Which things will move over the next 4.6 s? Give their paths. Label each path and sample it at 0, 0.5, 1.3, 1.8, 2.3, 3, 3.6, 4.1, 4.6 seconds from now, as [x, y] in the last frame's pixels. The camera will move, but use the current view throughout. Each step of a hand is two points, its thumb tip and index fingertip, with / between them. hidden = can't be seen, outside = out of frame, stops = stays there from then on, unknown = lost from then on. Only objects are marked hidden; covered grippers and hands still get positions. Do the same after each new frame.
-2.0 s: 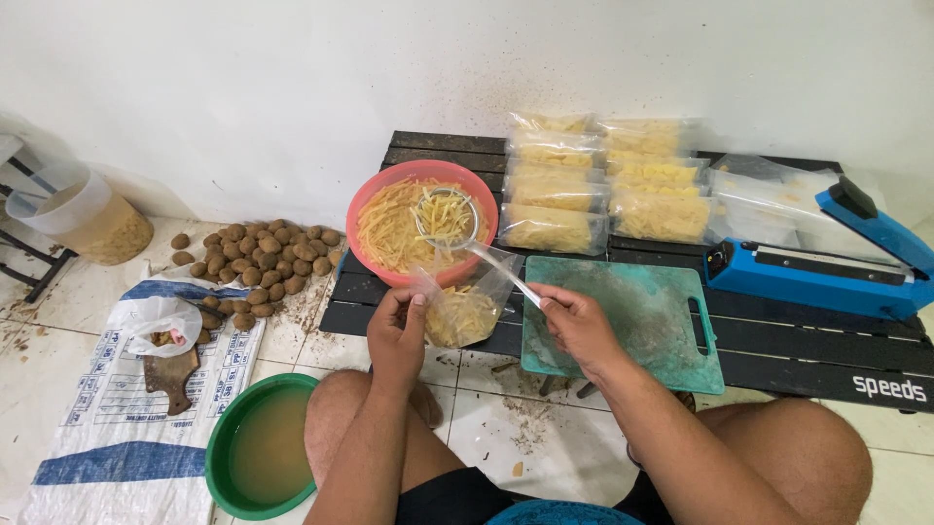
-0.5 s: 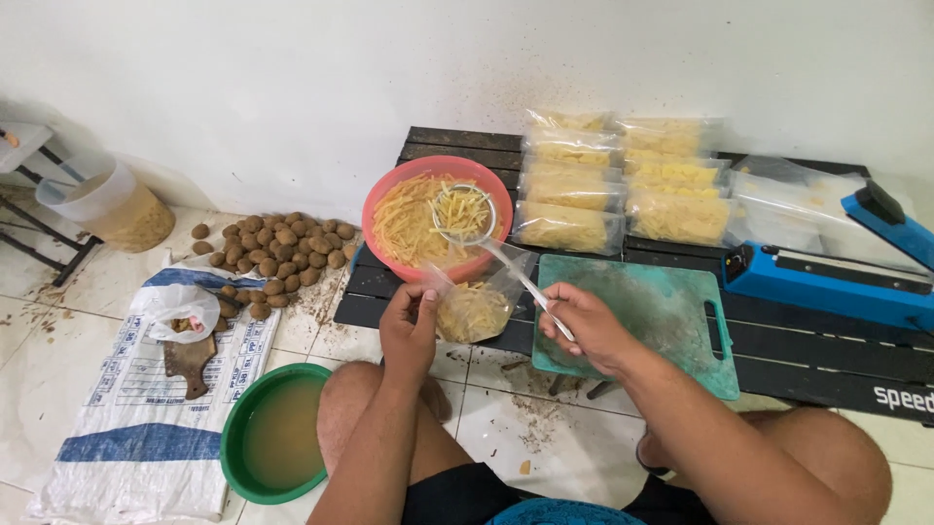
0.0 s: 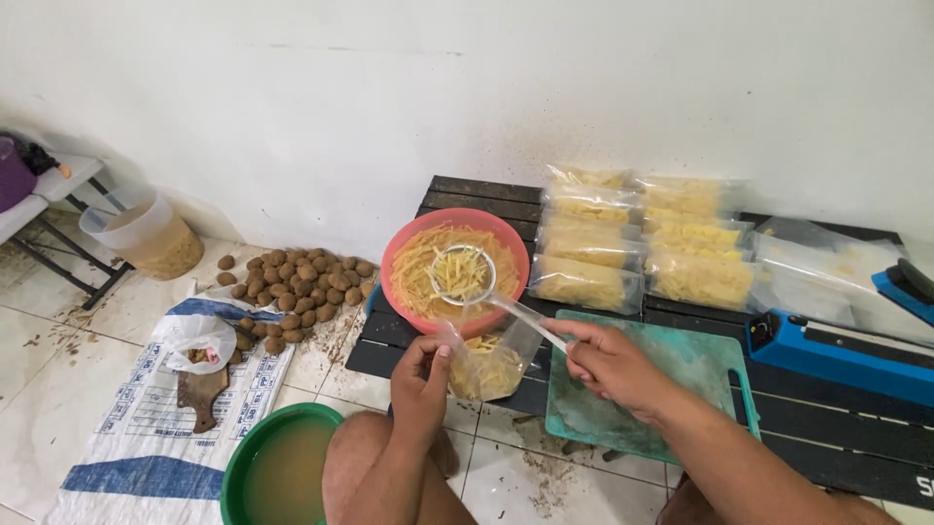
metal strainer ladle: [486, 295] [488, 283] [482, 280] [488, 281] [493, 276] [492, 278] [499, 280] stops
right hand: [572, 352]/[541, 325] [570, 330]/[539, 308] [562, 328]/[534, 308] [568, 327]/[540, 309] [570, 328]/[544, 311] [573, 328]/[550, 311] [574, 331]/[554, 314] [578, 330]/[557, 312] [583, 338]/[563, 321]

